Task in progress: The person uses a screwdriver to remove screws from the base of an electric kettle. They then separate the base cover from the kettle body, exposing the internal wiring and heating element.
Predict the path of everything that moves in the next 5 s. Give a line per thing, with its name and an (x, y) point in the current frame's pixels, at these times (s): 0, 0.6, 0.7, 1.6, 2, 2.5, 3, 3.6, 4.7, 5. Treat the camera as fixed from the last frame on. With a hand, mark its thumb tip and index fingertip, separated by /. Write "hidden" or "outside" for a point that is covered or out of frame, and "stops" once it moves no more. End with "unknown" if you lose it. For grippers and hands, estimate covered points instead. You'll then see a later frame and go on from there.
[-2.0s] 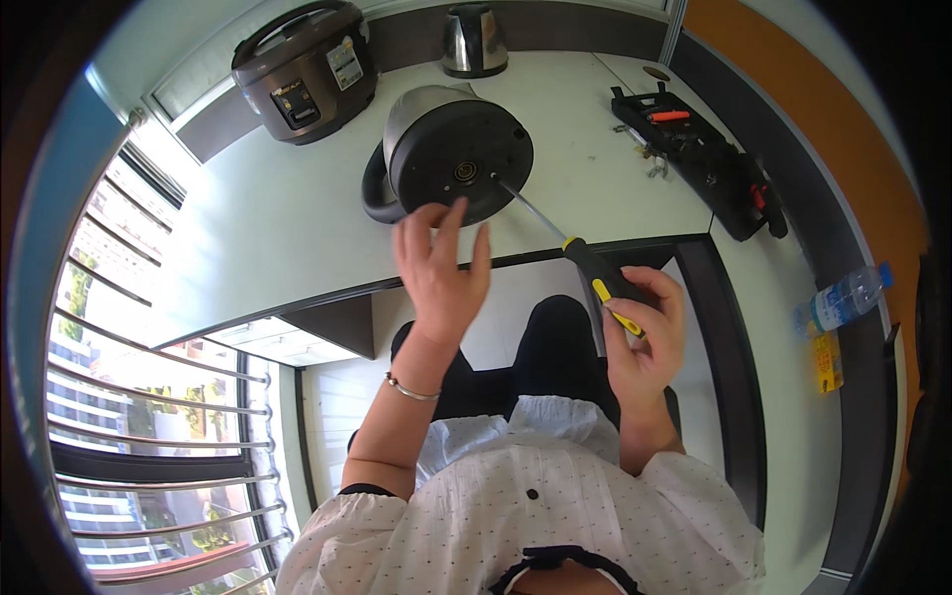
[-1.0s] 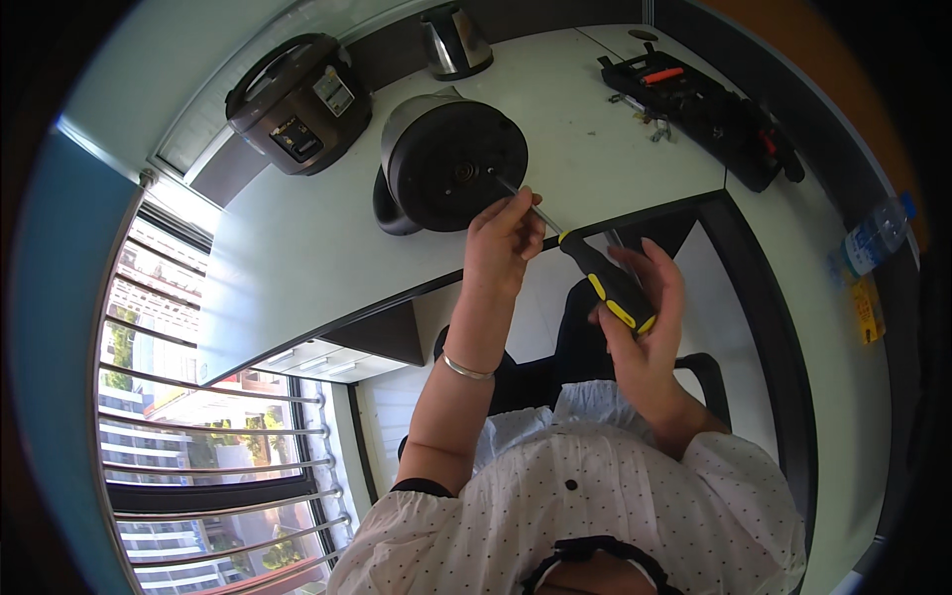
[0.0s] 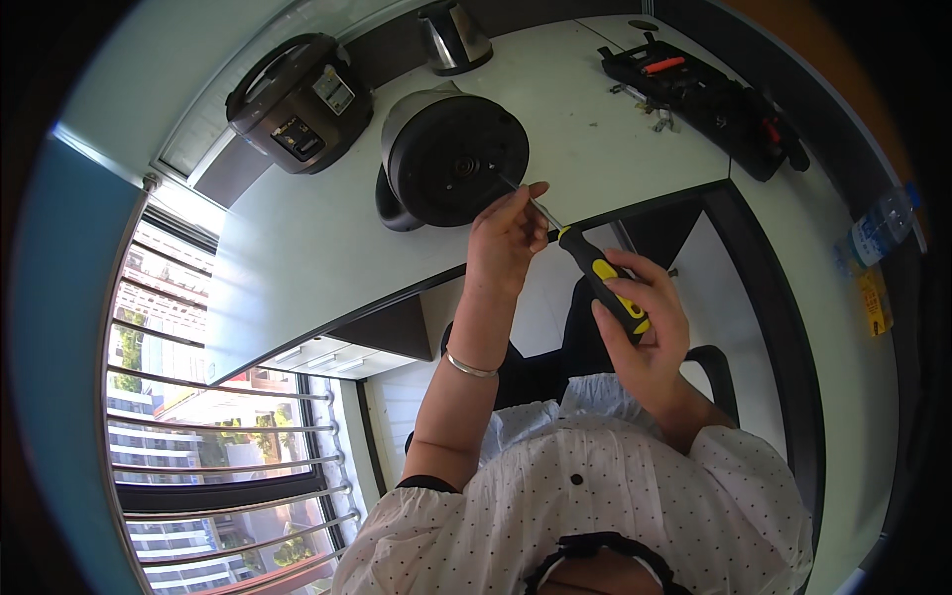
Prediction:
black and yellow screwdriver: (570, 238) (577, 241) (577, 242) (669, 222) (733, 198) (743, 190) (730, 194) (556, 268) (530, 262) (530, 261)
small metal screw: (492, 165) (501, 175) (501, 175) hidden hidden hidden (593, 124) stops
left hand: (519, 188)/(543, 190) (503, 192)/(527, 191) (499, 193)/(525, 192) (534, 181)/(543, 183) (610, 153)/(606, 150) (586, 144)/(588, 133) (616, 165)/(607, 148) (512, 215)/(538, 225) (488, 214)/(512, 222) (487, 213)/(512, 222)
right hand: (602, 307)/(611, 281) (608, 308)/(620, 283) (610, 308)/(623, 283) (690, 282)/(713, 251) (763, 267)/(787, 246) (777, 255)/(795, 236) (763, 253)/(783, 235) (586, 339)/(596, 321) (563, 331)/(566, 313) (563, 331)/(566, 313)

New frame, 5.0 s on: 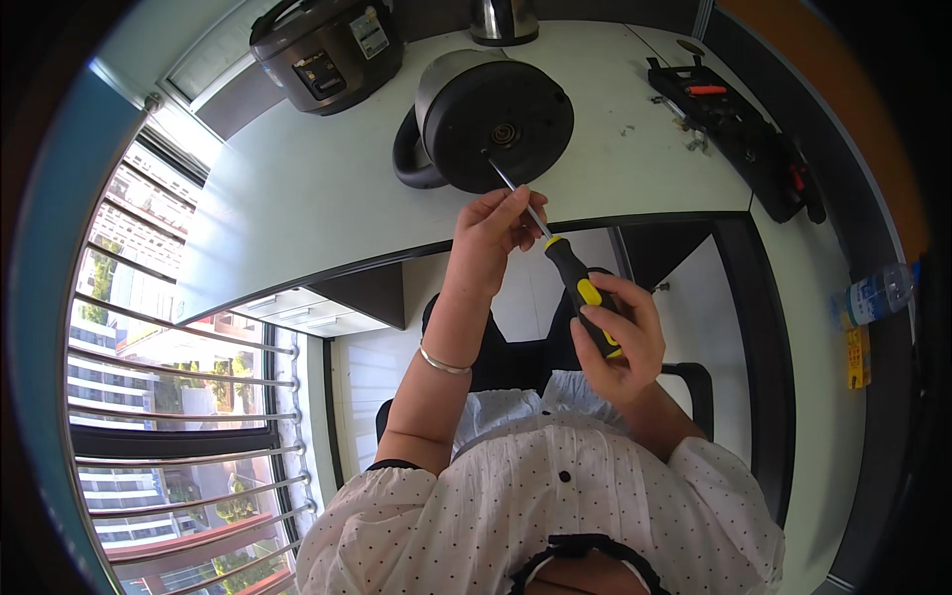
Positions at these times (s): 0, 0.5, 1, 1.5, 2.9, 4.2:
left hand: (519, 188)/(540, 202) (516, 189)/(526, 204) (451, 162)/(406, 147) (460, 164)/(416, 137) (466, 166)/(416, 135) (473, 171)/(422, 141)
right hand: (577, 324)/(588, 306) (583, 318)/(602, 289) (583, 308)/(606, 269) (583, 312)/(616, 274) (581, 304)/(608, 272) (583, 309)/(595, 282)

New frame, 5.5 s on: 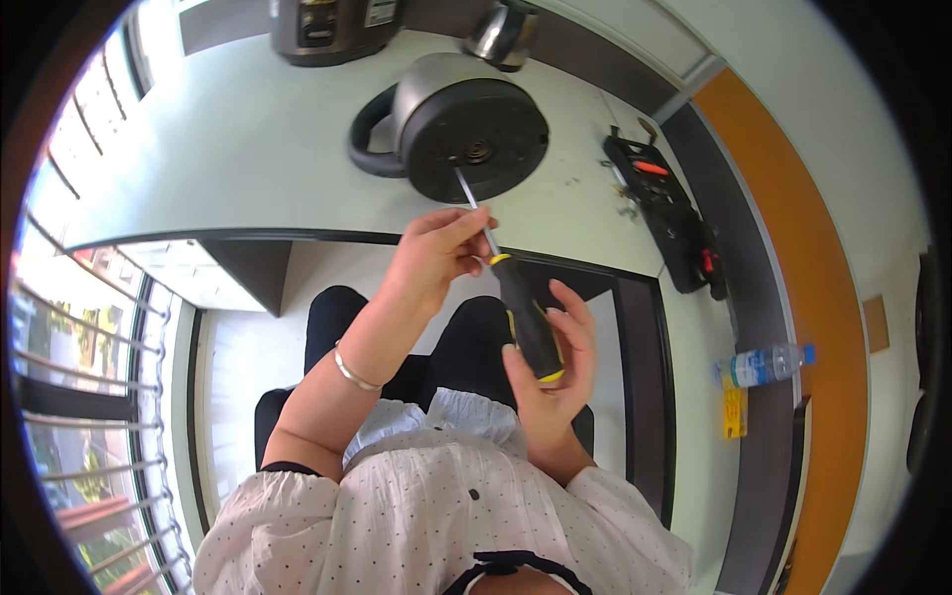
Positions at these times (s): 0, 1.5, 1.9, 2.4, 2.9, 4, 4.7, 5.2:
black and yellow screwdriver: (503, 266) (501, 263) (504, 262) (502, 261) (503, 263) (496, 259) (484, 263) (477, 263)
left hand: (480, 206)/(491, 224) (482, 200)/(494, 217) (481, 199)/(496, 214) (478, 200)/(494, 215) (476, 200)/(493, 215) (468, 196)/(487, 208) (461, 185)/(452, 213) (460, 185)/(463, 206)
right hand: (501, 352)/(550, 311) (502, 343)/(539, 304) (503, 343)/(542, 310) (508, 340)/(536, 304) (530, 327)/(561, 283) (498, 346)/(538, 292) (496, 348)/(481, 333) (471, 347)/(507, 299)

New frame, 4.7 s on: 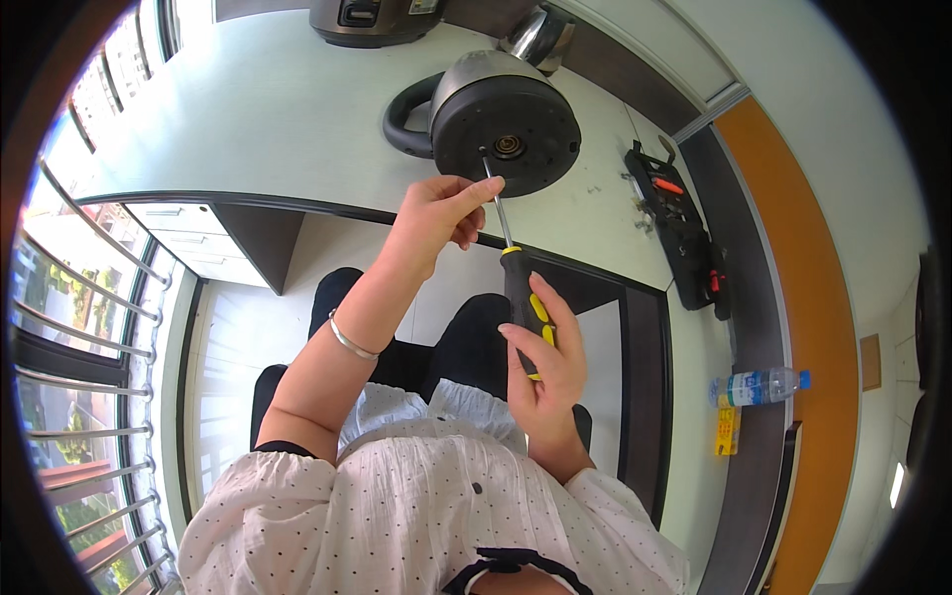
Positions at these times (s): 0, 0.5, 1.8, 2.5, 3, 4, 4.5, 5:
black and yellow screwdriver: (513, 259) (506, 258) (543, 259) (531, 261) stops
left hand: (498, 181)/(485, 206) (498, 180)/(497, 202) (458, 168)/(436, 119) (496, 190)/(489, 196) (517, 185)/(513, 211) stops
right hand: (515, 343)/(505, 327) (491, 340)/(534, 296) (539, 330)/(577, 299) (524, 329)/(549, 308) (514, 334)/(562, 309) (515, 335)/(552, 308) stops

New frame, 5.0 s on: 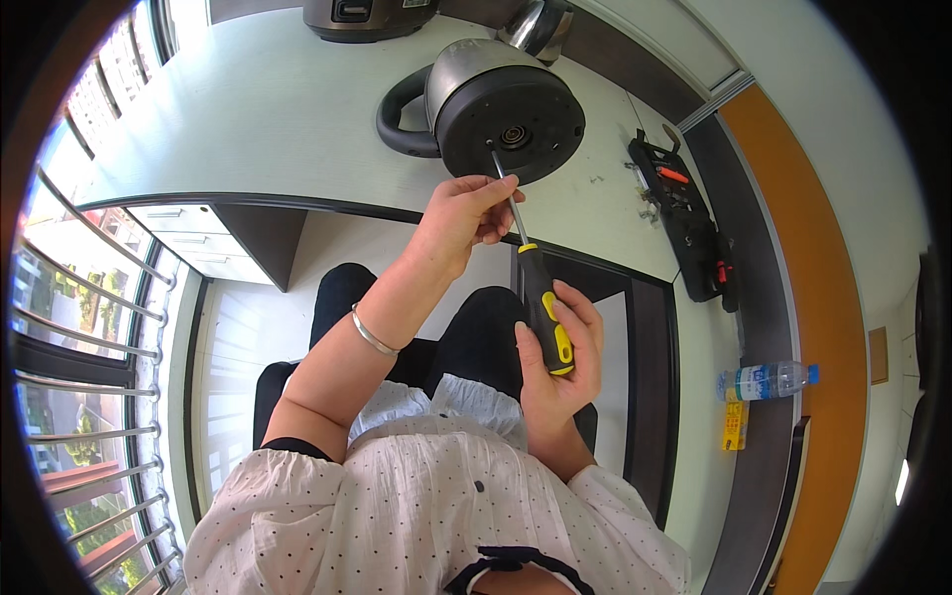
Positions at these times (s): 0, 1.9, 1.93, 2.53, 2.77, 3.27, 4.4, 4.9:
right hand: (516, 327)/(551, 302) (520, 338)/(580, 306) (520, 339)/(577, 308) (531, 336)/(579, 291) (538, 331)/(574, 295) (519, 338)/(572, 305) (526, 336)/(573, 301) (540, 332)/(587, 292)

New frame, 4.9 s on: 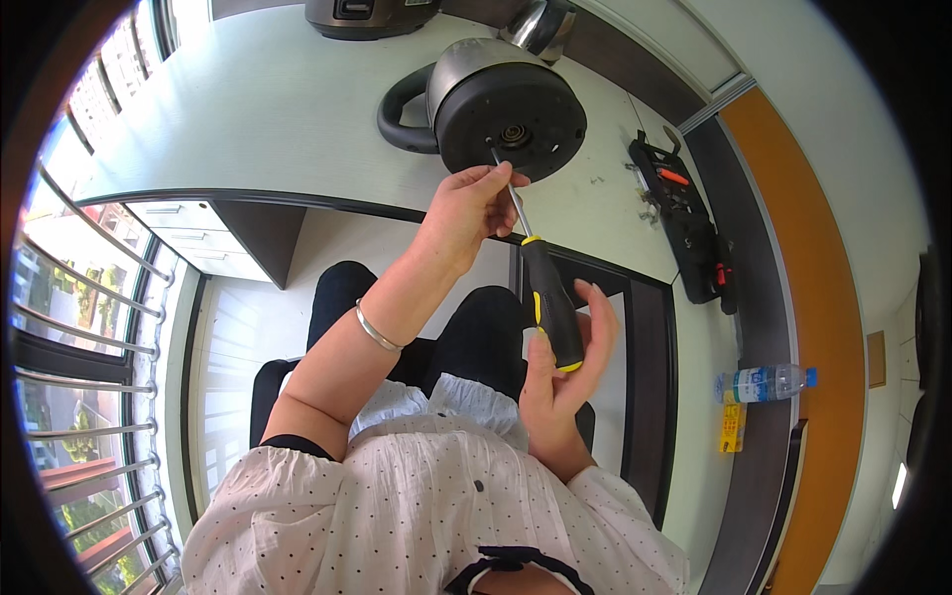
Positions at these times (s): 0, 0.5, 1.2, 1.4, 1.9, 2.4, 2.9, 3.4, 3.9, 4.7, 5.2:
black and yellow screwdriver: (533, 248) (530, 250) (528, 248) (530, 248) (535, 251) (534, 250) (538, 250) (533, 251) (533, 247) (519, 243) (503, 246)
left hand: (505, 162)/(522, 185) (509, 163)/(516, 188) (506, 160)/(514, 183) (507, 160)/(513, 183) (505, 161)/(517, 183) (503, 161)/(516, 184) (509, 162)/(516, 184) (504, 161)/(518, 184) (501, 159)/(517, 179) (490, 153)/(505, 173) (486, 152)/(501, 173)
right hand: (538, 332)/(587, 292) (525, 333)/(561, 303) (524, 338)/(558, 312) (530, 336)/(576, 308) (529, 334)/(590, 306) (530, 337)/(571, 317) (543, 330)/(594, 296) (534, 331)/(573, 301) (536, 329)/(595, 288) (514, 325)/(556, 290) (497, 330)/(516, 299)

